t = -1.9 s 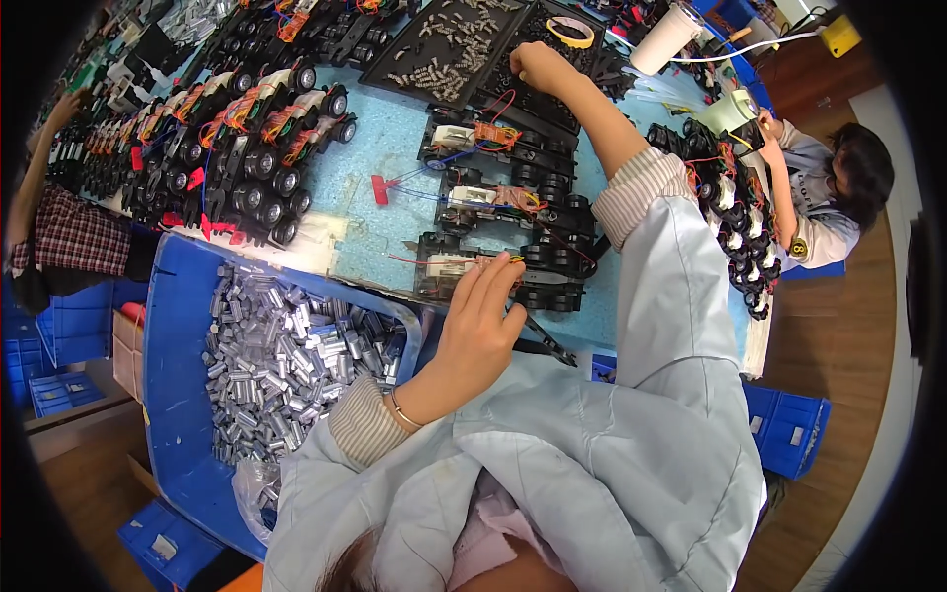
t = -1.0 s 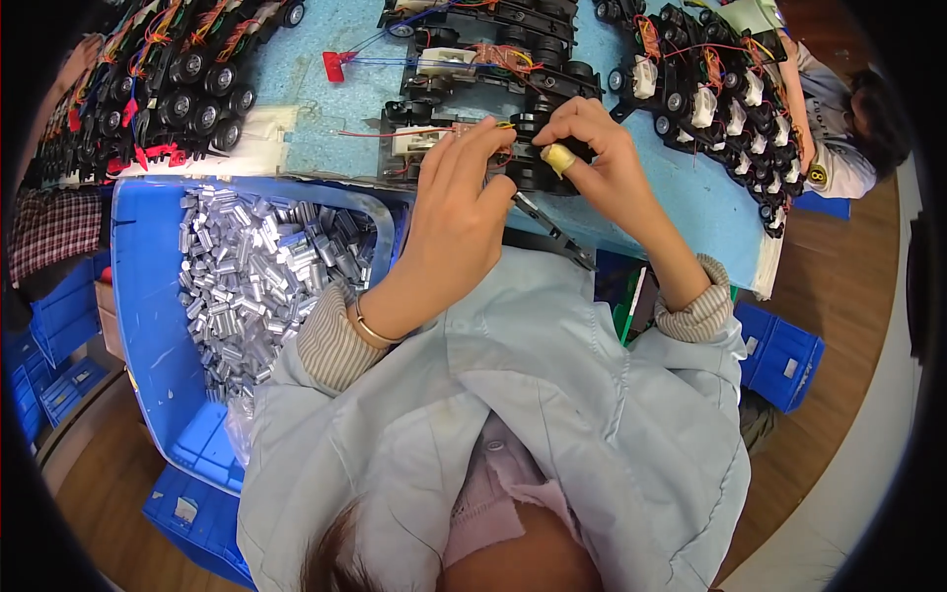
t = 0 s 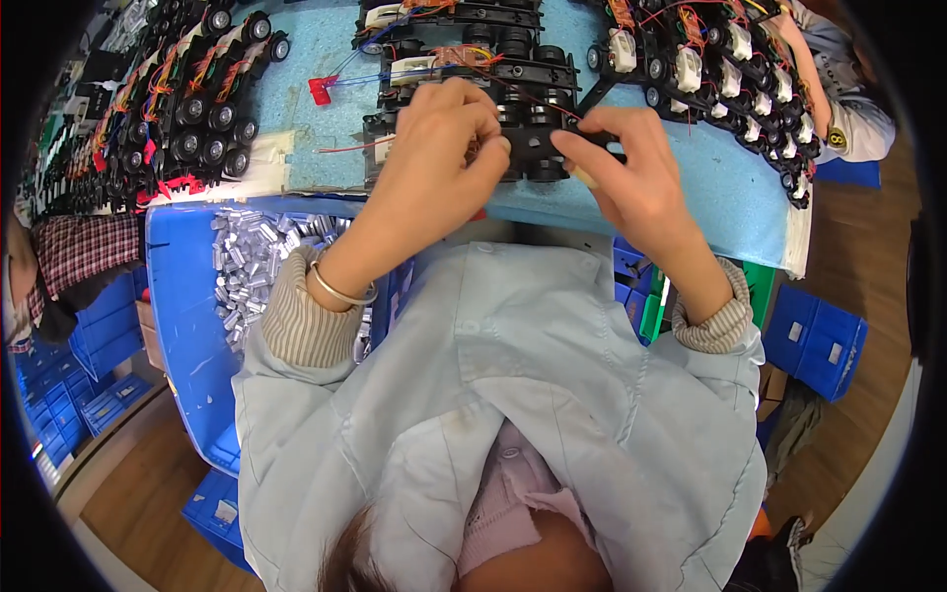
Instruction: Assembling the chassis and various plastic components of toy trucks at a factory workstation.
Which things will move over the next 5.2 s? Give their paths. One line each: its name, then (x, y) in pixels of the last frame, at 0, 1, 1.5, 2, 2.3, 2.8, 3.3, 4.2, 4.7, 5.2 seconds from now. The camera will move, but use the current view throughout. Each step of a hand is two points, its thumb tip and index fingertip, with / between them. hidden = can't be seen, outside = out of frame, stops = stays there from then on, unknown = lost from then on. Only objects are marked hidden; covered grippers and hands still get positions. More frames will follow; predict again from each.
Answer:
black toy truck chassis with wires: (473, 151) (465, 164) (467, 166) (468, 161) (428, 209) (277, 110) (270, 128) stops
black toy truck chassis with wires: (476, 74) (476, 74) (476, 74) (476, 74) (476, 74) (476, 74) (467, 77) (500, 103) (487, 119) (487, 119)
black plastic cover strip: (533, 145) (520, 165) (525, 168) (521, 168) (489, 238) (350, 197) (253, 174) stops
black plastic cover strip: (595, 95) (595, 95) (595, 95) (595, 95) (595, 95) (595, 95) (588, 127) (575, 182) (555, 4) outside
left hand: (489, 143)/(477, 143) (460, 203)/(481, 168) (462, 200)/(487, 167) (453, 194)/(485, 160) (431, 248)/(467, 219) (282, 151)/(270, 98) (356, 100)/(366, 66) (463, 112)/(492, 67) (496, 57)/(512, 51) (536, 39)/(534, 34)
right hand: (572, 167)/(555, 137) (552, 172)/(556, 148) (565, 161)/(574, 152) (591, 165)/(586, 149) (499, 218)/(459, 148) (293, 128)/(292, 90) (540, 122)/(536, 58) (591, 190)/(579, 164) (543, 40)/(523, 6) (530, 1)/outside

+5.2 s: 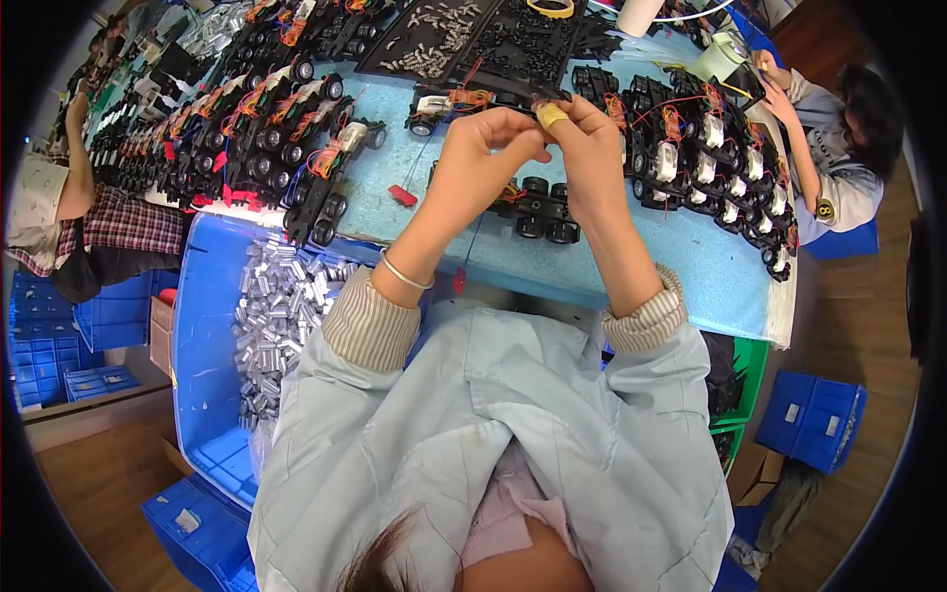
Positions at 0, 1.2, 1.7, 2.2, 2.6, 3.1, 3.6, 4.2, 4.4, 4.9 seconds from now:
black toy truck chassis with wires: (506, 204) (506, 204) (506, 204) (506, 204) (506, 204) (506, 204) (475, 197) (481, 211) stops
black plastic cover strip: (545, 107) (523, 126) (537, 129) (557, 130) (542, 139) (512, 147) (535, 168) (529, 265) stops
left hand: (540, 141)/(539, 136) (515, 129)/(514, 135) (532, 137)/(521, 148) (545, 144)/(535, 146) (511, 147)/(499, 153) (482, 143)/(489, 152) (500, 173)/(501, 165) (501, 252)/(500, 246) (500, 252)/(501, 246) (485, 250)/(490, 243)
right hand: (538, 110)/(531, 107) (545, 131)/(530, 110) (549, 132)/(539, 117) (566, 140)/(553, 109) (567, 151)/(555, 120) (544, 152)/(537, 120) (565, 187)/(563, 169) (559, 47)/(549, 39) (551, 33)/(546, 26) (530, 195)/(544, 194)

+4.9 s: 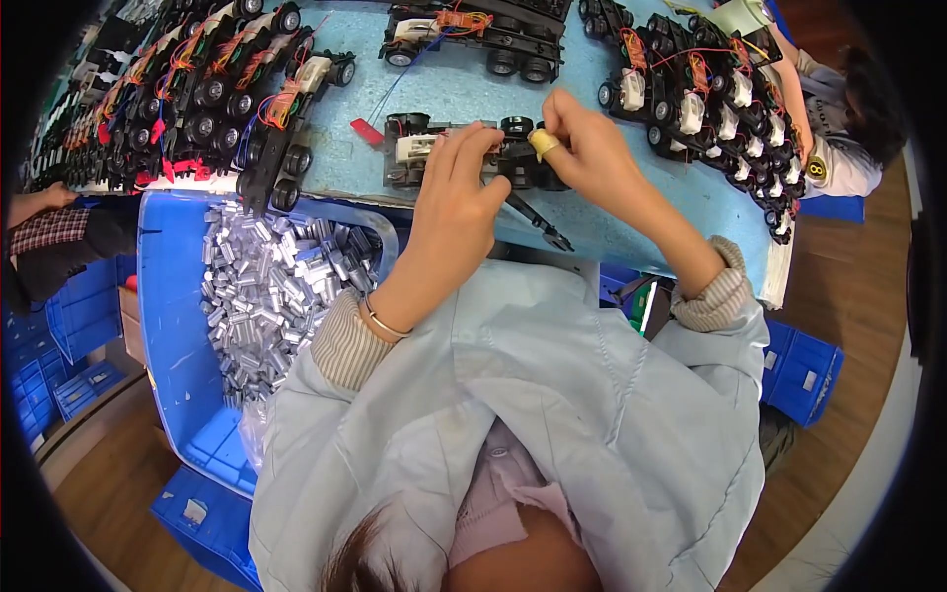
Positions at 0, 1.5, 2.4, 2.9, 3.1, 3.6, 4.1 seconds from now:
black plastic cover strip: (536, 219) (536, 219) (536, 219) (560, 162) (547, 154) (525, 152) (541, 153)
left hand: (483, 201)/(490, 194) (490, 208)/(494, 204) (490, 202)/(495, 198) (512, 163)/(504, 161) (506, 147)/(494, 151) (489, 148)/(479, 159) (485, 181)/(508, 154)
right hand: (536, 137)/(554, 137) outside (537, 155)/(528, 144) (591, 195)/(576, 164) (583, 180)/(575, 153) (547, 169)/(535, 151) (562, 158)/(561, 137)

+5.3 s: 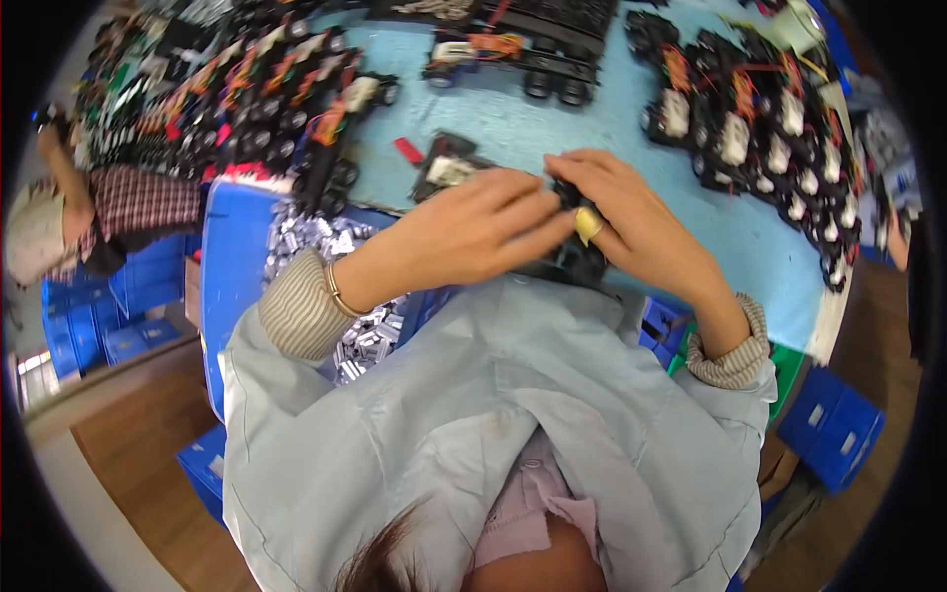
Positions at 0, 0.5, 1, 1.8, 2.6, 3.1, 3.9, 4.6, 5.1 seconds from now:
black toy truck chassis with wires: (511, 207) (332, 127) (341, 130) stops
black toy truck chassis with wires: (511, 62) (511, 62) (505, 58) (515, 164) stops
black plastic cover strip: (559, 237) (421, 196) (324, 175) stops
black plastic cover strip: hidden hidden hidden (530, 38) (533, 83) (542, 85) (564, 79) (587, 80) (565, 99)
left hand: (510, 222)/(557, 193) (317, 157)/(296, 107) (459, 101)/(444, 54) (533, 64)/(543, 74) (483, 69)/(478, 79) (539, 79)/(535, 83) (559, 83)/(548, 92) (565, 89)/(552, 92) (508, 98)/(501, 120)
right hand: (582, 192)/(557, 142) (340, 138)/(353, 92) (552, 96)/(553, 42) (539, 66)/(530, 49) (558, 74)/(558, 69) (574, 62)/(562, 46) (588, 76)/(571, 56) (597, 94)/(583, 58) (613, 110)/(593, 71)

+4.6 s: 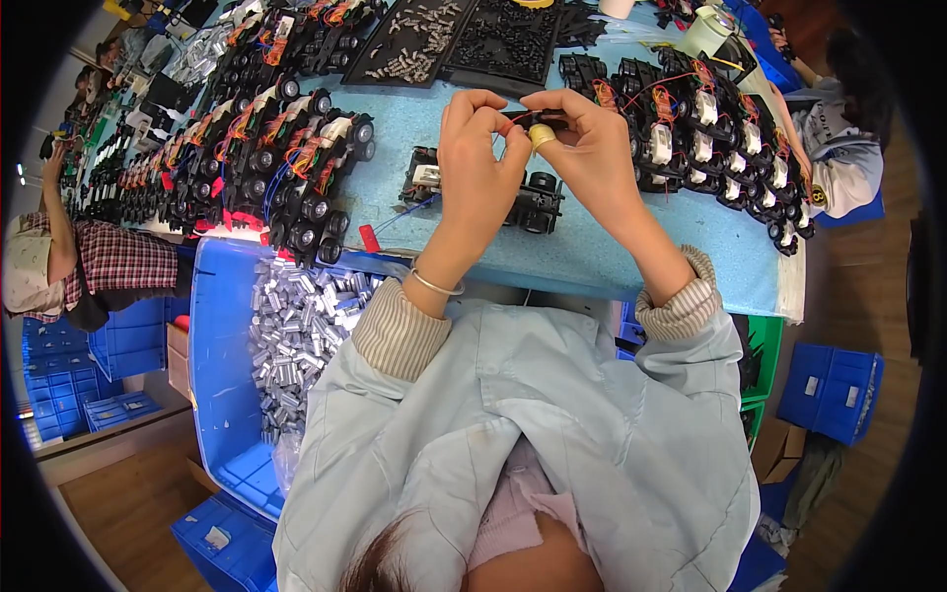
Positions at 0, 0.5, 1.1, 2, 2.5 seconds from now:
black toy truck chassis with wires: (482, 189) (482, 189) (456, 188) (466, 190) (462, 193)
black plastic cover strip: (530, 118) (514, 137) (511, 148) (514, 251) (514, 251)
left hand: (513, 129)/(503, 132) (470, 143)/(465, 162) (488, 153)/(479, 144) (477, 233)/(479, 225) (467, 228)/(470, 222)
right hand: (539, 128)/(525, 101) (553, 140)/(533, 111) (537, 164)/(534, 144) (576, 27)/(585, 33) (529, 27)/(518, 29)

